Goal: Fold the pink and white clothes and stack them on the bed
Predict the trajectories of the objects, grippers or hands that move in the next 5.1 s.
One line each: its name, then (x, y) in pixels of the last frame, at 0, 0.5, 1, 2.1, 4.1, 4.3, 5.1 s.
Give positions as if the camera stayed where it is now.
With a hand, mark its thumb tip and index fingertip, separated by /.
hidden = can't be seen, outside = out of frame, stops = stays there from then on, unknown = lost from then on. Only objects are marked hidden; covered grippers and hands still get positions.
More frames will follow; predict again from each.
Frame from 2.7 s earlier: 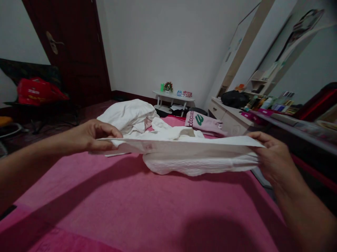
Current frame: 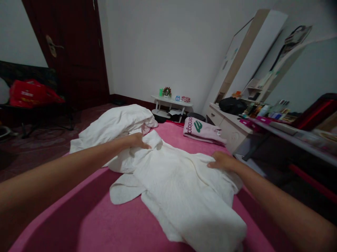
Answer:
white buttoned blouse: hidden hidden (177, 170) (176, 184) (179, 197) (180, 191) (180, 191)

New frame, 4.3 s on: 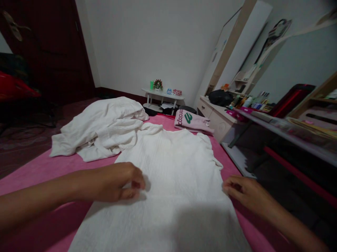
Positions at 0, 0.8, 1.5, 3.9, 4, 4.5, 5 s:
white buttoned blouse: (171, 182) (171, 182) (171, 182) (158, 177) (157, 177) (165, 170) (178, 170)
left hand: (142, 187)/(151, 184) (164, 146)/(161, 136) (118, 127)/(113, 115) (120, 173)/(112, 169) (116, 185)/(107, 183) (137, 185)/(130, 188) (157, 210)/(156, 206)
right hand: (225, 188)/(226, 193) (184, 140)/(186, 135) (167, 143)/(166, 139) (156, 133)/(165, 128) (154, 138)/(159, 133) (174, 122)/(174, 119) (187, 141)/(187, 136)

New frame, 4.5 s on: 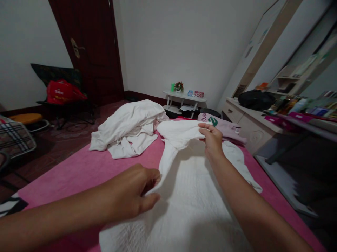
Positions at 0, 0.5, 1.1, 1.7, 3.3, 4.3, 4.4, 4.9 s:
white buttoned blouse: (187, 182) (200, 183) (198, 182) (192, 179) (204, 192) (203, 190) (203, 191) (199, 191)
left hand: (160, 197)/(152, 199) (179, 231)/(177, 225) (188, 155)/(185, 139) (189, 159)/(186, 140) (199, 174)/(203, 168) stops
right hand: (200, 129)/(199, 125) (214, 151)/(212, 145) (221, 153)/(223, 147) (205, 139)/(206, 140) (256, 176)/(253, 175) (242, 154)/(238, 152) (225, 154)/(220, 150) (228, 162)/(233, 165)

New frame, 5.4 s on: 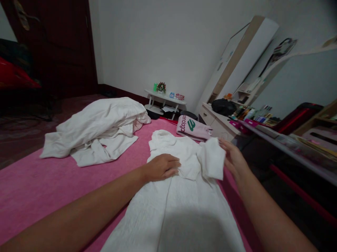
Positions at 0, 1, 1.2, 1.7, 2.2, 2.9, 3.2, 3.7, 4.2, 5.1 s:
white buttoned blouse: (178, 189) (177, 195) (178, 197) (167, 188) (172, 183) (167, 183) (169, 185) (166, 185) (165, 186) (168, 191)
left hand: (178, 172)/(181, 167) (177, 149)/(181, 150) (177, 133)/(181, 134) (157, 136)/(161, 138) (148, 151)/(153, 154) (164, 160)/(166, 145) (167, 165)/(173, 166) (165, 150)/(163, 152) (156, 147)/(164, 141) (146, 173)/(158, 176)

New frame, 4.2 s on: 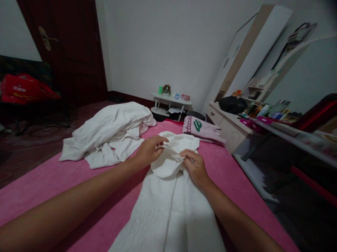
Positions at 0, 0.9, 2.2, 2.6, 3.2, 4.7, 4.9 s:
white buttoned blouse: (171, 189) (174, 194) (178, 158) (178, 157) (189, 126) (178, 166) (179, 165)
left hand: (161, 150)/(169, 143) (152, 176)/(164, 179) (162, 145)/(155, 141) (165, 141)/(161, 141) (168, 121)/(168, 114) (158, 161)/(151, 153) (159, 164)/(160, 154)
right hand: (185, 159)/(181, 161) (204, 196)/(193, 183) (194, 150)/(196, 152) (192, 148)/(195, 150) (213, 133)/(213, 126) (198, 162)/(203, 157) (194, 164)/(200, 151)

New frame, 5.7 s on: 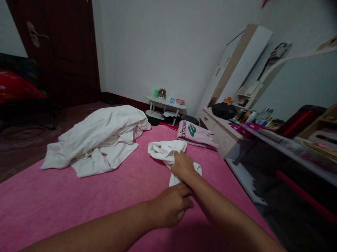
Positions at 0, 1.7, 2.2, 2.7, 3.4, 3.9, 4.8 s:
white buttoned blouse: (171, 154) (193, 126) (194, 124) (192, 128) (198, 132) stops
white long-sleeved garment: (97, 127) (97, 127) (97, 127) (97, 127) (97, 127) (97, 127) (107, 124)
left hand: (187, 210)/(198, 212) (173, 177)/(180, 178) (173, 176)/(180, 178) (174, 176)/(180, 178) (172, 178)/(179, 178) (173, 183)/(179, 183) (94, 134)/(87, 127)
right hand: (171, 163)/(173, 156) (202, 129)/(203, 121) (195, 124)/(196, 125) (194, 128)/(198, 122) (177, 143)/(184, 135) (175, 161)/(179, 155) (179, 162)/(177, 159)

